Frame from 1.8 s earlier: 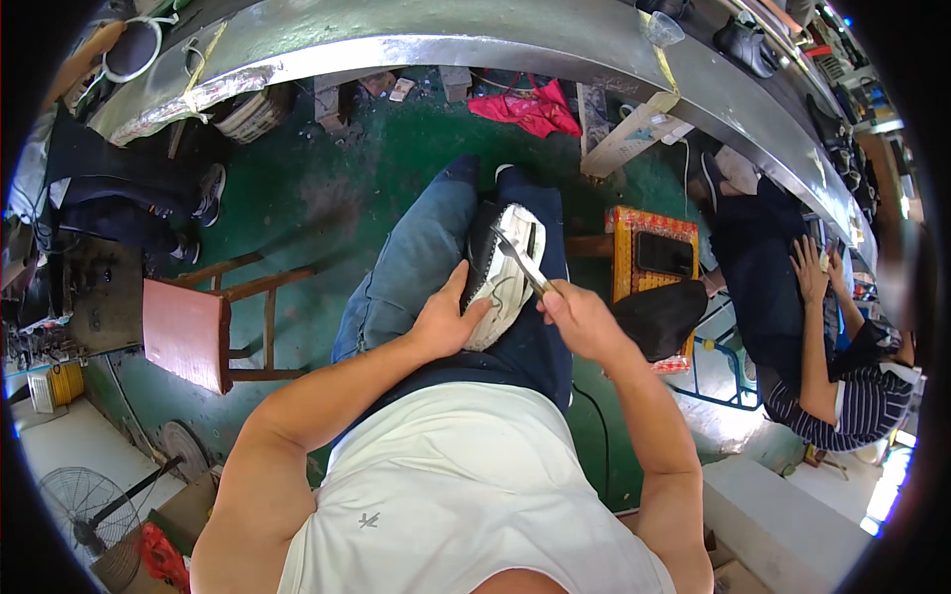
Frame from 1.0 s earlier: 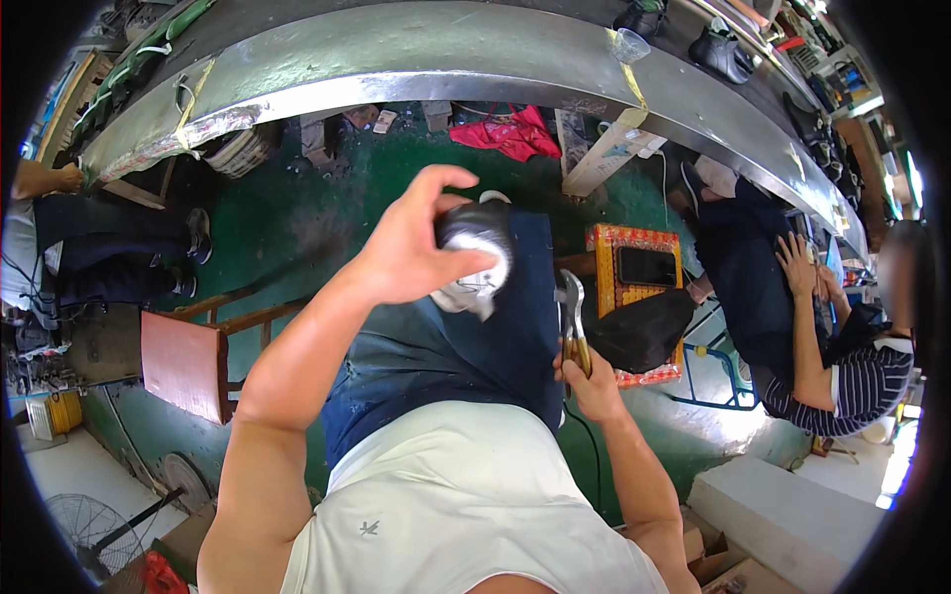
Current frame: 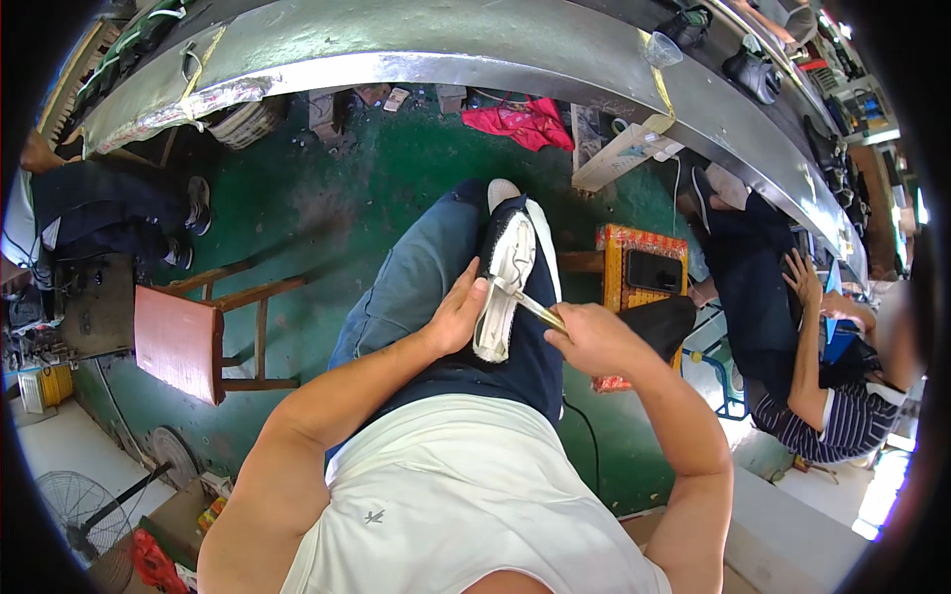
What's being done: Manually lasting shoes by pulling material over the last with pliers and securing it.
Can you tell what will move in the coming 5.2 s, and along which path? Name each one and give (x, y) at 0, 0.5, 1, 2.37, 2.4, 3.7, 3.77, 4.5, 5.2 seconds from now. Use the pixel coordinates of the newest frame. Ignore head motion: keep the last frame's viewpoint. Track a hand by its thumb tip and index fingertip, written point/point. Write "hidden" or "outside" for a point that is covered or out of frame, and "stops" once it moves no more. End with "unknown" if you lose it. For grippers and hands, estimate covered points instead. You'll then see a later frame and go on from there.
metal lasting pliers: (532, 306) (541, 287) (563, 269) (545, 300) (546, 301) (715, 124) stops
black low-cut shoe on a last: (504, 279) (507, 274) (514, 270) (502, 275) (500, 274) outside outside outside outside
left hand: (479, 281)/(476, 261) (500, 285)/(474, 240) (503, 285)/(511, 243) (497, 273)/(483, 250) (495, 263)/(485, 249) (546, 52)/(496, 2) (551, 45)/outside outside outside
right hand: (548, 339)/(561, 332) (550, 320)/(554, 301) (559, 300)/(549, 308) (545, 320)/(530, 338) (549, 321)/(530, 337) (707, 143)/(720, 142) (711, 130)/(724, 129) (718, 129)/(734, 126) (711, 134)/(727, 128)

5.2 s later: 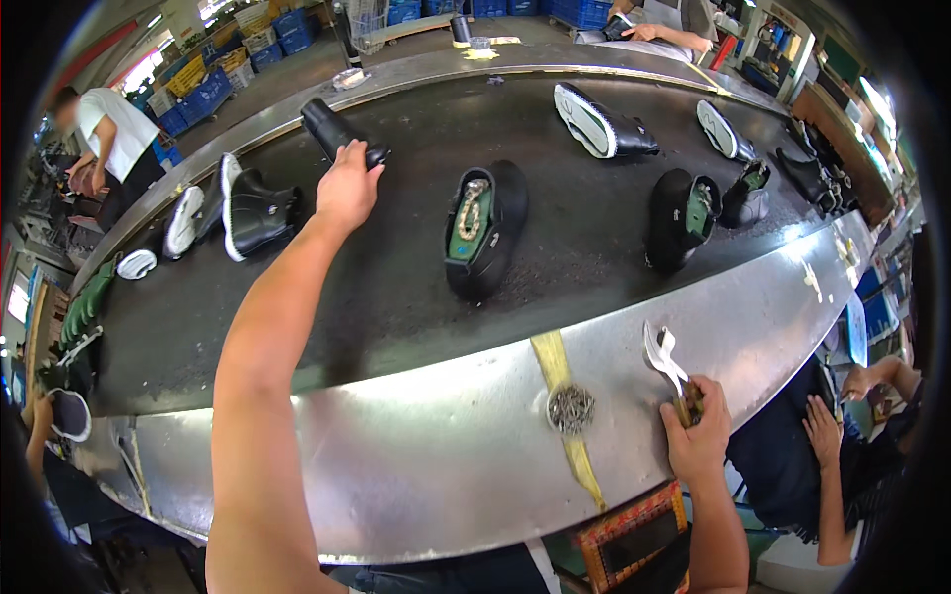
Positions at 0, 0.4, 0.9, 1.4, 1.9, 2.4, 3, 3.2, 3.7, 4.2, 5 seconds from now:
metal lasting pliers: (672, 371) (654, 346) outside outside outside outside outside outside outside outside outside
black ankle boot on a last: (339, 137) (258, 379) (225, 531) outside outside outside outside outside outside outside outside
left hand: (374, 168)/(356, 145) (213, 376)/(216, 355) (270, 543)/(217, 498) outside outside outside outside outside outside outside outside
right hand: (666, 411)/(691, 384) (658, 387)/(682, 358) outside outside outside outside outside outside outside outside outside

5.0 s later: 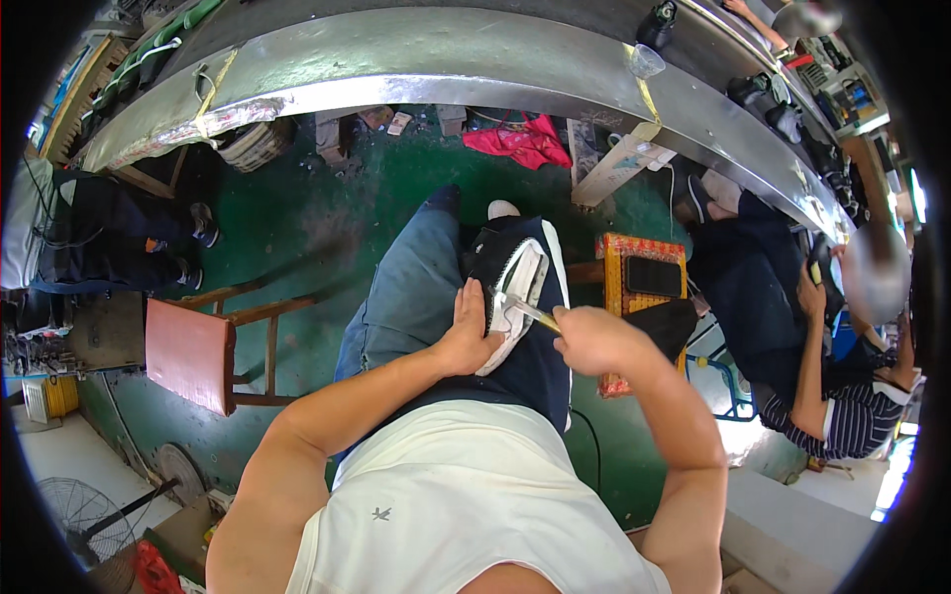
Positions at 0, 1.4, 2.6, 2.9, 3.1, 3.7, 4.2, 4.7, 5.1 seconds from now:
metal lasting pliers: (532, 312) (528, 260) (569, 328) (548, 324) (540, 311) (535, 301) (560, 290) (532, 291) (561, 291)
black ankle boot on a last: (505, 294) (500, 289) (494, 286) (506, 294) (513, 295) (511, 282) (522, 282) (521, 269) (524, 273)
left hand: (497, 332)/(470, 281) (495, 298)/(499, 262) (524, 213)/(521, 231) (485, 269)/(493, 272) (485, 279)/(490, 271) (496, 266)/(492, 259) (530, 289)/(506, 243) (511, 278)/(509, 235) (518, 278)/(524, 241)
right hand: (555, 339)/(558, 315) (534, 288)/(544, 296) (562, 362)/(561, 355) (563, 360)/(562, 334) (562, 346)/(563, 322) (542, 327)/(550, 323) (573, 312)/(575, 303) (526, 314)/(530, 317) (569, 307)/(556, 320)

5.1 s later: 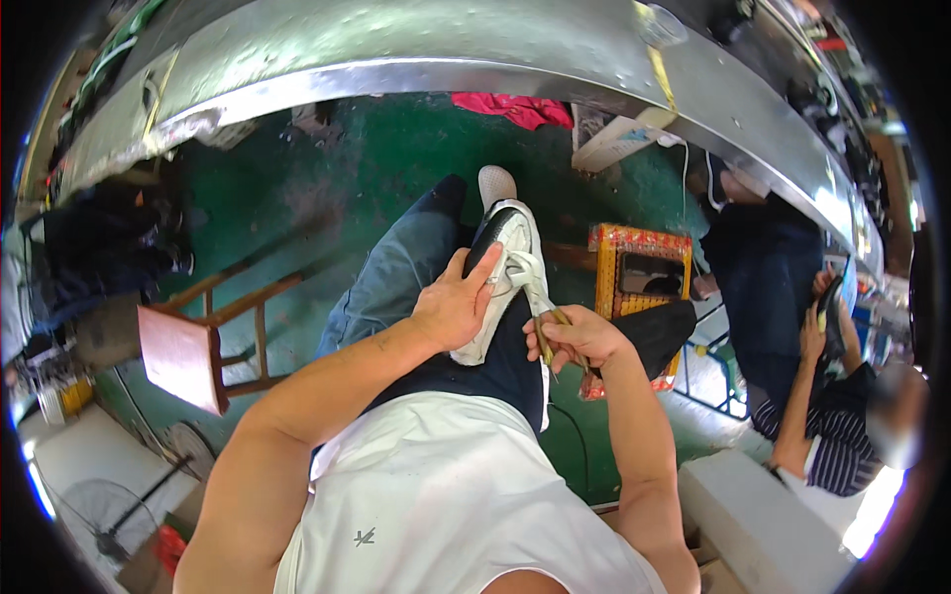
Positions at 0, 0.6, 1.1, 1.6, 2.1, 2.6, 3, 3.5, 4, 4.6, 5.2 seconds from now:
metal lasting pliers: (536, 301) (519, 252) (516, 264) (521, 337) (489, 338) (501, 356) (506, 369) (528, 373) (496, 335) (536, 348) (538, 337)
black ankle boot on a last: (493, 282) (492, 285) (485, 286) (478, 288) (480, 289) (476, 291) (493, 293) (494, 297) (488, 294) (457, 211) (426, 72)
left hand: (487, 288)/(495, 244) (490, 290)/(465, 236) unknown
right hand: (543, 323)/(529, 332) (529, 270)/(534, 291) (525, 287)/(542, 294) (531, 367)/(538, 364) (513, 367)/(524, 351) (512, 376)/(522, 365) (524, 392)/(536, 390) (529, 400)/(534, 407) (508, 362)/(519, 365) (536, 347)/(526, 363) (533, 342)/(527, 358)

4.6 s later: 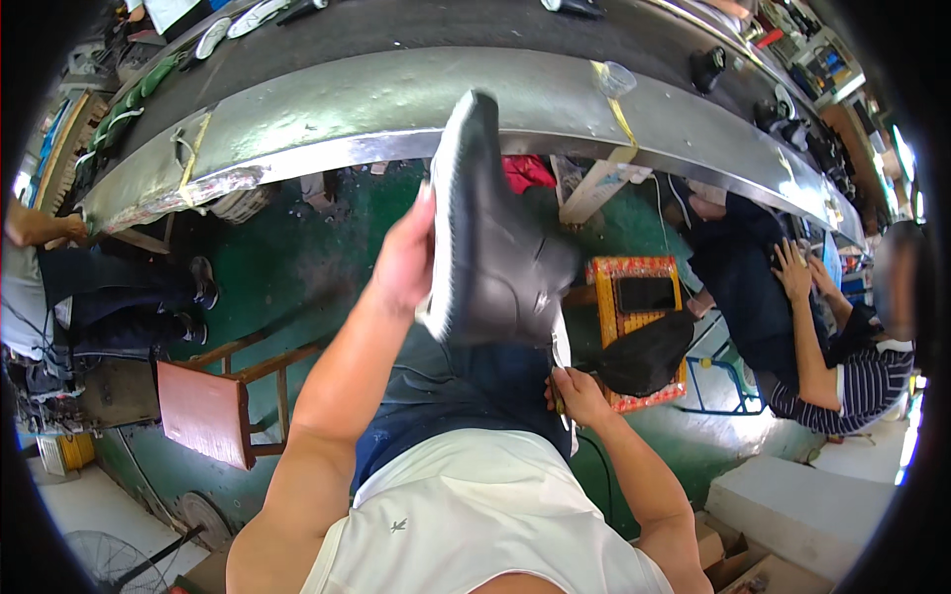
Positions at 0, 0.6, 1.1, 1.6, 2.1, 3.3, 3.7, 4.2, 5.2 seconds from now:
metal lasting pliers: (556, 371) (555, 363) (552, 356) (522, 303) (529, 297) (571, 427) (575, 424) (582, 415) (576, 349)
black ankle boot on a last: (487, 238) (450, 139) (423, 79) (423, 16) (455, 22) stops
left hand: (430, 186)/(482, 190) (403, 134)/(459, 127) (446, 113)/(391, 89) (410, 23)/(391, 15) (365, 101)/(356, 75) (438, 453)/(436, 440) (440, 443)/(436, 437) (433, 448)/(422, 447) (379, 340)/(371, 352)
right hand: (555, 370)/(548, 388) (552, 367)/(548, 385) (545, 372)/(549, 387) (528, 327)/(547, 316) (533, 324)/(549, 311) (569, 452)/(583, 442) (565, 458)/(569, 449) (567, 455)/(570, 445) (572, 373)/(583, 368)

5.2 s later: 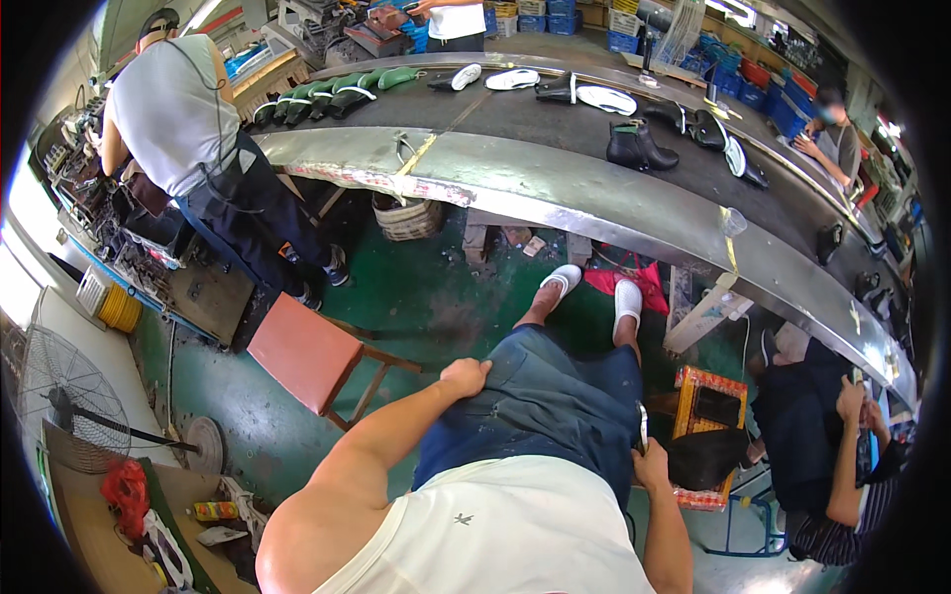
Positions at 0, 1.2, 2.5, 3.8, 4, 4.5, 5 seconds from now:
metal lasting pliers: (643, 431) (681, 256) (673, 241) (541, 226) (519, 209) (498, 168) (536, 233)
black ankle boot on a last: (557, 91) (557, 91) (547, 109) (483, 155) (456, 148) (461, 151) (454, 146)
left hand: (491, 364)/(475, 375) (545, 165)/(532, 160) (530, 109)/(517, 103) (462, 131)/(451, 142) (438, 131)/(434, 147) (442, 134)/(438, 150) (433, 128)/(427, 144)
right hand: (634, 450)/(644, 449) (684, 271)/(699, 261) (676, 252)/(688, 232) (533, 230)/(529, 244) (513, 212)/(511, 227) (488, 169)/(482, 181) (526, 237)/(530, 251)

